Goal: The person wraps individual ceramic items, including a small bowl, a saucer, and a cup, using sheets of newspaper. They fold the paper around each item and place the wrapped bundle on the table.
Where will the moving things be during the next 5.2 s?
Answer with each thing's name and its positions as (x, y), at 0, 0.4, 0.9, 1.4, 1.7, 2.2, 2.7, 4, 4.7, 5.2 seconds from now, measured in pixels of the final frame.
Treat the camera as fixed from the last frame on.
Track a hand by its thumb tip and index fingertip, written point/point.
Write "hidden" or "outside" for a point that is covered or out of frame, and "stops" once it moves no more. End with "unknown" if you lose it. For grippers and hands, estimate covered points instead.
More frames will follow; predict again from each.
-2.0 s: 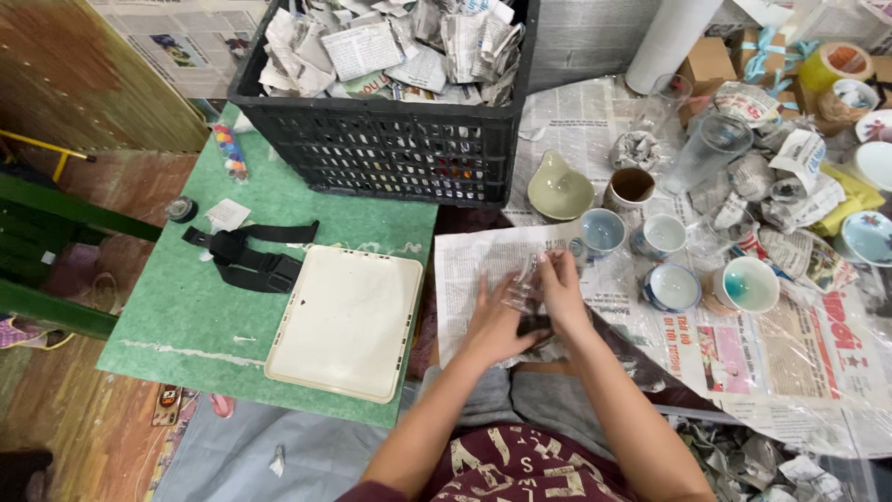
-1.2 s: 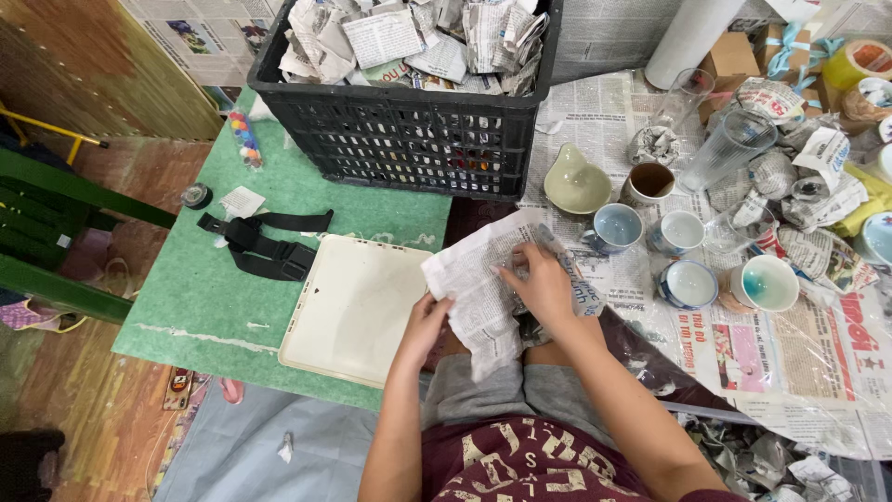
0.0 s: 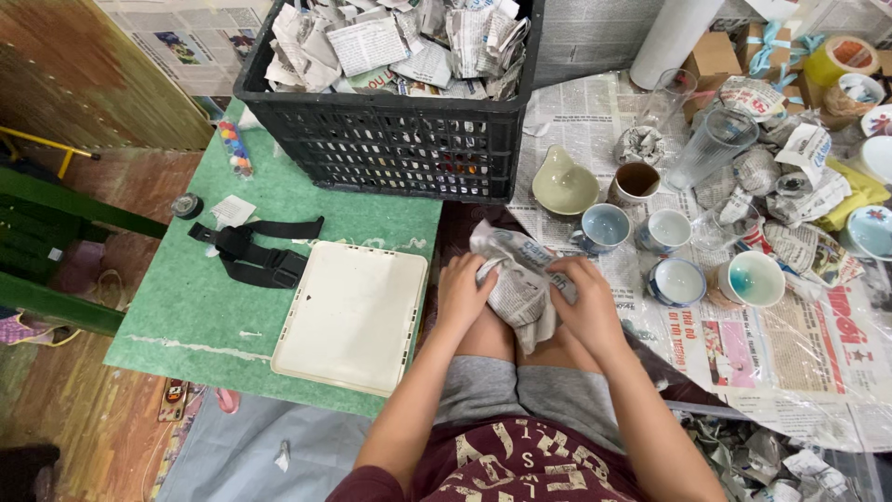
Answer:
newspaper sheet with blue headline and round logo: (519, 282) (502, 277) (502, 270) (505, 264) (508, 267) (501, 264) (498, 274) (543, 259) (553, 268) (555, 270)
left hand: (495, 274)/(484, 268) (477, 278)/(466, 278) (477, 284)/(448, 265) (496, 301)/(495, 278) (499, 292)/(488, 273) (496, 280)/(486, 267) (492, 300)/(488, 281) (551, 267)/(544, 244) (555, 270)/(563, 254) (553, 263)/(547, 248)
right hand: (555, 290)/(555, 272) (499, 339)/(507, 301) (515, 313)/(511, 284) (520, 319)/(512, 283) (527, 307)/(523, 275) (511, 309)/(512, 277) (517, 296)/(506, 276) (541, 289)/(551, 269) stops

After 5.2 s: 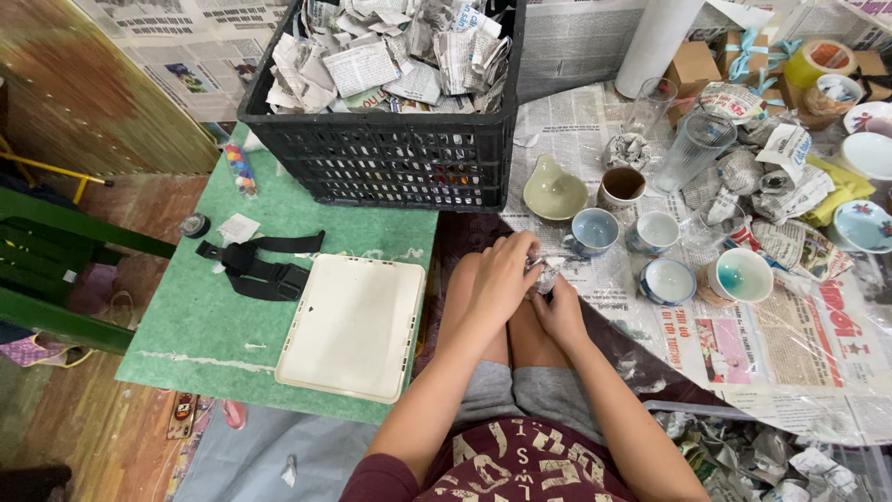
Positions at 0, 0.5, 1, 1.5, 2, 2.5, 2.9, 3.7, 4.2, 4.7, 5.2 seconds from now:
newspaper sheet with blue headline and round logo: (544, 275) (547, 278) (536, 277) (534, 273) (545, 267) (531, 264) (533, 262) (605, 225) (809, 122) (773, 124) (773, 137)
left hand: (540, 268)/(533, 253) (557, 294)/(551, 266) (551, 270)/(543, 268) (540, 270)/(544, 252) (546, 269)/(548, 250) (552, 259)/(542, 245) (555, 258)/(545, 247) (632, 229)/(641, 229) (717, 203)/(727, 204) (682, 207)/(692, 221) (578, 204)/(585, 202)
right hand: (532, 292)/(539, 273) (527, 293)/(531, 275) (531, 292)/(535, 264) (533, 294)/(544, 256) (537, 292)/(541, 271) (533, 296)/(545, 264) (527, 298)/(534, 271) (616, 275)/(645, 228) (796, 136)/(842, 115) (746, 143)/(778, 128) (727, 147)/(766, 121)

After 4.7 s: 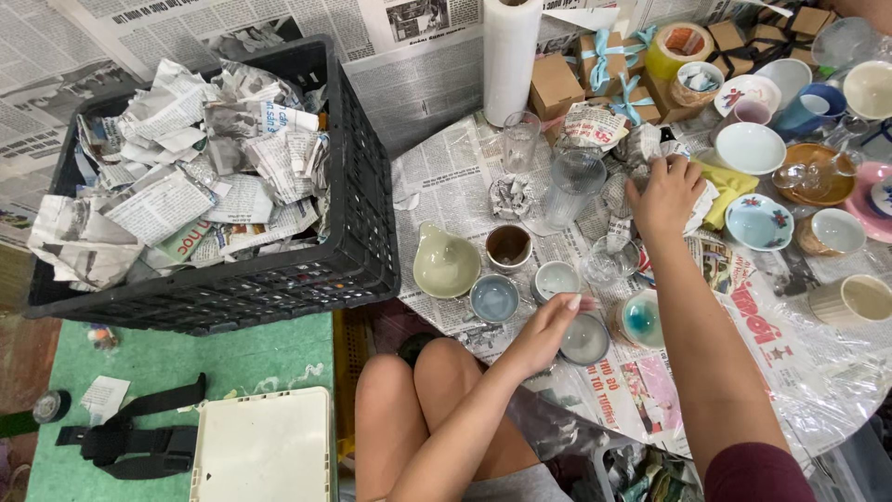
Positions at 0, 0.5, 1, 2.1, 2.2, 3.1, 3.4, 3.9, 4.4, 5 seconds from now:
newspaper sheet with dark photo and blue lettering: (282, 162) (282, 162) (282, 162) (261, 176) (264, 175) (417, 375) (439, 413) (455, 412) (432, 420) (434, 407)
left hand: (573, 301)/(590, 305) (471, 302)/(479, 295) (331, 331)/(334, 316) (219, 278)/(204, 260) (215, 281)/(183, 252) (351, 391)/(359, 382) (373, 442)/(377, 426) (410, 449)/(390, 450) (372, 460)/(336, 446) (362, 426)/(328, 427)
right hand: (629, 186)/(654, 167) (599, 237)/(630, 206) (407, 324)/(399, 290) (233, 158)/(237, 150) (240, 161)/(249, 152) (457, 375)/(452, 381) (460, 426)/(471, 425) (480, 417)/(482, 409) (471, 426)/(467, 409) (468, 436)/(468, 420)

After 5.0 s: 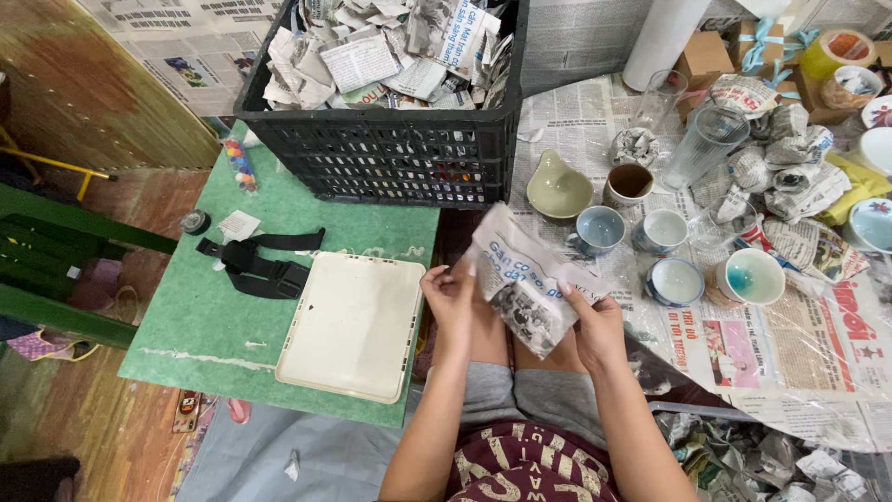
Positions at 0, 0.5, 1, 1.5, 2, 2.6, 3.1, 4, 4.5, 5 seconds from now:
newspaper sheet with dark photo and blue lettering: (527, 282) (524, 284) (538, 306) (538, 305) (525, 300) (514, 286) (517, 288) (515, 288) (517, 290) (510, 294)
small white teacup with blue pattern: (662, 231) (662, 231) (662, 231) (662, 231) (662, 231) (662, 231) (662, 231) (663, 228) (684, 228) (556, 267)
left hand: (471, 268)/(442, 263) (511, 287)/(500, 270) (487, 291)/(492, 292) (483, 300)/(482, 289) (446, 307)/(420, 290) (567, 318)/(555, 271) (578, 323)/(558, 273) (576, 324)/(555, 272) (577, 322)/(556, 272) (570, 331)/(544, 277)
right hand: (567, 291)/(568, 282) (532, 317)/(559, 322) (572, 304)/(577, 310) (606, 296)/(605, 301) (599, 312)/(612, 312) (590, 321)/(602, 309) (673, 296)/(692, 286) (650, 244)/(663, 243) (678, 245)/(700, 236) (564, 288)/(564, 293)

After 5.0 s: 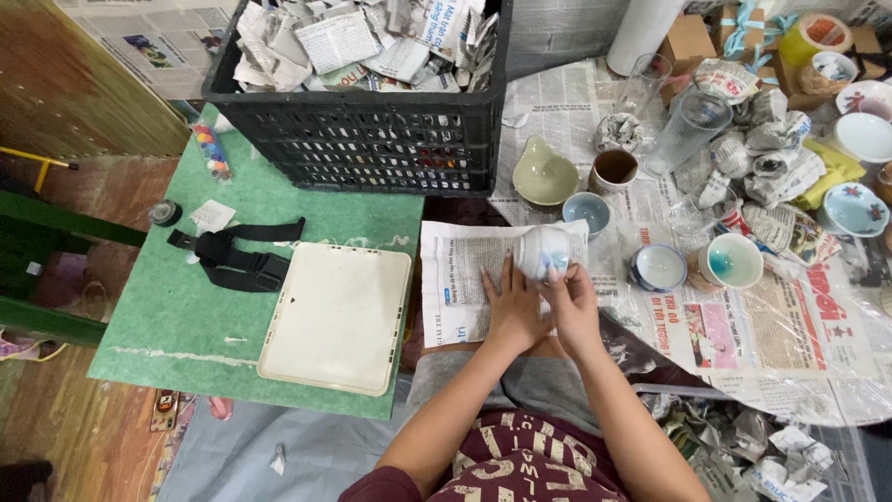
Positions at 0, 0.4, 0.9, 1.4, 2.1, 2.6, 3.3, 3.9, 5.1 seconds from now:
newspaper sheet with dark photo and blue lettering: (499, 282) (502, 283) (502, 287) (511, 289) (533, 294) (526, 294) (521, 293) (520, 285) (542, 268)
small white teacup with blue pattern: (545, 254) (530, 254) (513, 274) (519, 279) (557, 274) (549, 282) (533, 284) (548, 277) hidden
left hand: (559, 317)/(533, 264) (509, 295)/(501, 266) (442, 267)/(429, 257) (460, 259)/(462, 255) (476, 260)/(497, 257) (461, 262)/(484, 257) (454, 264)/(460, 251) (465, 285)/(463, 276) (525, 275)/(524, 272)
right hand: (554, 274)/(554, 279) (541, 274)/(550, 277) (514, 304)/(529, 298) (518, 309)/(531, 303) (553, 304)/(565, 300) (543, 313)/(559, 306) (531, 313)/(552, 261) (541, 304)/(572, 260) (540, 313)/(553, 259)

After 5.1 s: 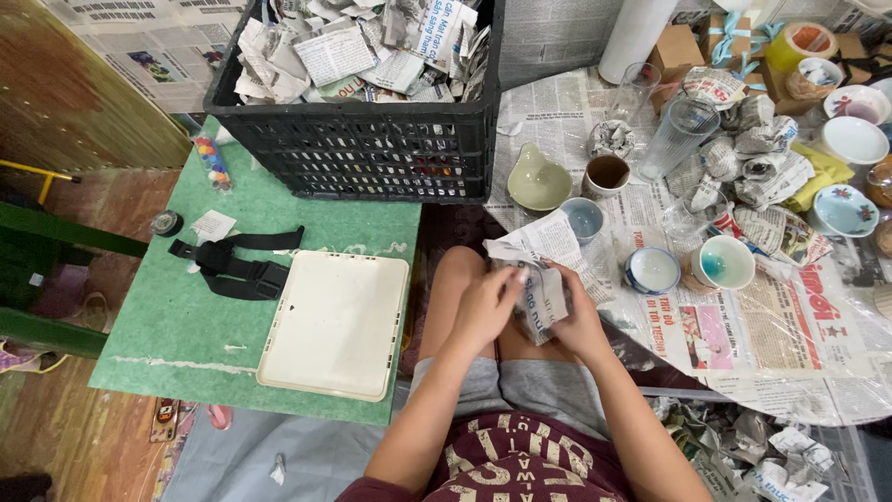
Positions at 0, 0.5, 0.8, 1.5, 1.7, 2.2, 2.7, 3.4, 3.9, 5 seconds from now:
left hand: (521, 280)/(520, 278) (537, 339)/(530, 283) (535, 324)/(529, 285) (535, 293)/(530, 285) (535, 284)/(525, 271) (549, 313)/(538, 301) (550, 305)/(541, 299) (541, 315)/(540, 297) (533, 313)/(526, 290) (521, 260)/(525, 253)
right hand: (537, 318)/(549, 264) (539, 315)/(553, 263) (545, 314)/(555, 265) (539, 341)/(553, 277) (539, 333)/(549, 279) (555, 317)/(569, 279) (574, 305)/(570, 310) (558, 303)/(544, 282) (544, 329)/(538, 292) (538, 317)/(539, 302)

